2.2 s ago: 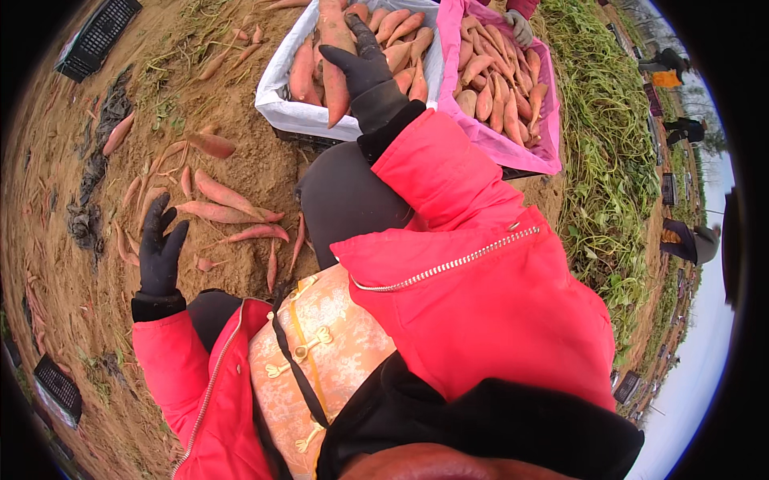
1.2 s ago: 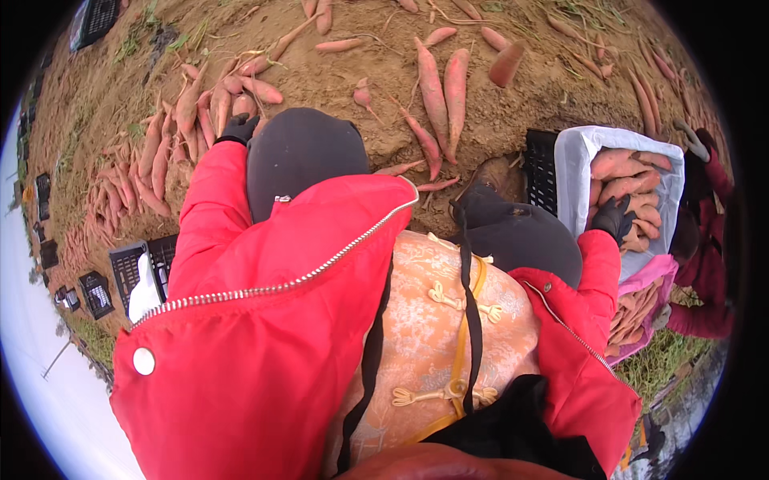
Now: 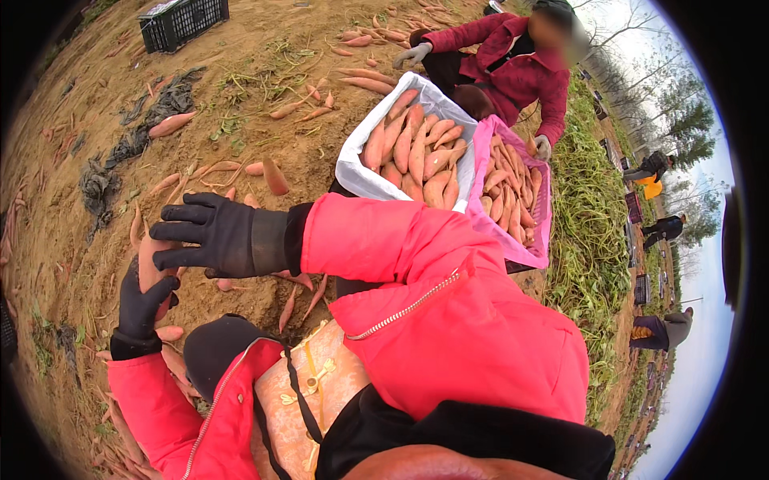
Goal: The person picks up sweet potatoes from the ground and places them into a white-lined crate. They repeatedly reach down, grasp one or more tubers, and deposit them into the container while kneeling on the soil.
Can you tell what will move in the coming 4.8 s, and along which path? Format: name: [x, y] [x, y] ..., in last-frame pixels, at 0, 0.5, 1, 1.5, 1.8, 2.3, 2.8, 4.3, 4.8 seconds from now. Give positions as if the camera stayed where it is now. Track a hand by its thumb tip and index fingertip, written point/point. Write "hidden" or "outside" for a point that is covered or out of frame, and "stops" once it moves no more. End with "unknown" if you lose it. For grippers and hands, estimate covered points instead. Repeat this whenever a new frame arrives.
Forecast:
plump rounded sweet potato: [155, 264] [244, 232] [266, 202] [278, 152] [387, 151] hidden hidden hidden [390, 170]
curved hook-shaped sweet potato: hidden hidden hidden hidden hidden [128, 383] [129, 385] [244, 240] [481, 160]
left hand: [165, 286]/[163, 267] [249, 264]/[248, 247] [282, 228]/[282, 223] [319, 181]/[301, 167] [298, 196]/[281, 165] [188, 415]/[188, 413] [157, 384]/[159, 393] [154, 338]/[140, 335] [142, 307]/[138, 308]
right hand: [212, 273]/[172, 258] [289, 226]/[267, 204] [314, 188]/[306, 172] [334, 176]/[330, 145] [391, 139]/[399, 125] [393, 152]/[394, 147] [375, 133]/[373, 121] [217, 241]/[213, 237] [479, 133]/[487, 127]

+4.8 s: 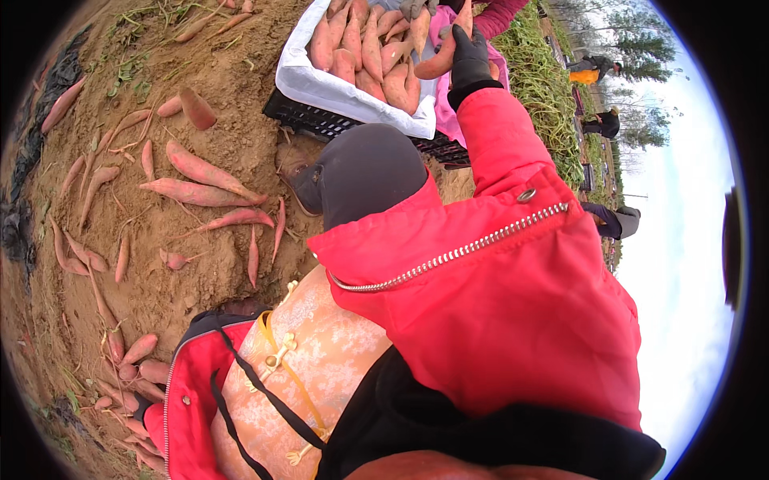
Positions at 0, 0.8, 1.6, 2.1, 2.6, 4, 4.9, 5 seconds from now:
curved hook-shaped sweet potato: [446, 53] [419, 43] [419, 43] [419, 43] [419, 43] hidden hidden hidden
large tapered sweet potato: hidden [171, 239] [185, 199] [172, 217] [181, 173] [155, 149] [411, 42] [411, 42]
left hand: [104, 331]/[101, 331] [93, 266]/[108, 251] [133, 193]/[159, 166] [110, 202]/[141, 185] [119, 175]/[137, 155] [177, 420]/[175, 412] [104, 253]/[95, 270] [103, 255]/[95, 269]
right hand: [450, 25]/[455, 19] [358, 36]/[367, 17] [267, 137]/[235, 98] [233, 228]/[201, 210] [242, 168]/[210, 123] [157, 193]/[142, 163] [208, 230]/[202, 228] [209, 229]/[204, 227]

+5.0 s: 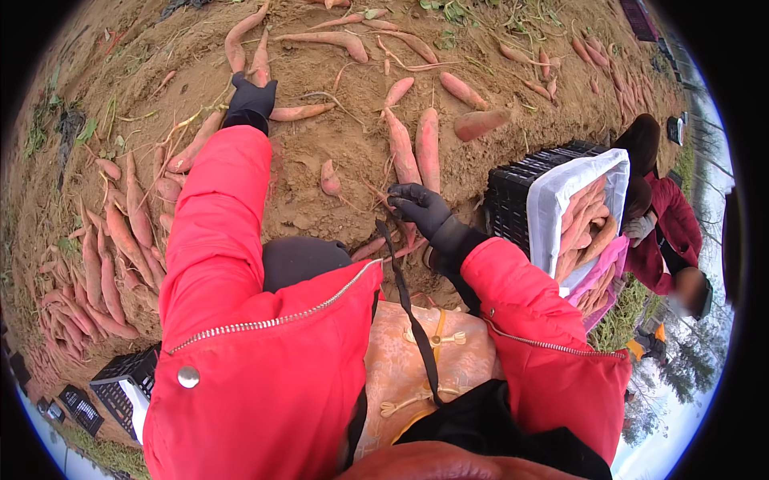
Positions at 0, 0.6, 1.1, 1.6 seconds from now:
slender long-tailed sweet potato: [196, 144] [438, 184] [524, 247] [565, 226]
small pointed sweet potato: [261, 62] [414, 48] [378, 18] [378, 18]
left hand: [271, 83]/[247, 80] [422, 290]/[420, 263] [544, 237]/[542, 217] [418, 116]/[408, 100]
right hand: [394, 201]/[388, 191] [446, 263]/[431, 227] [505, 319]/[522, 280] [551, 245]/[552, 228]

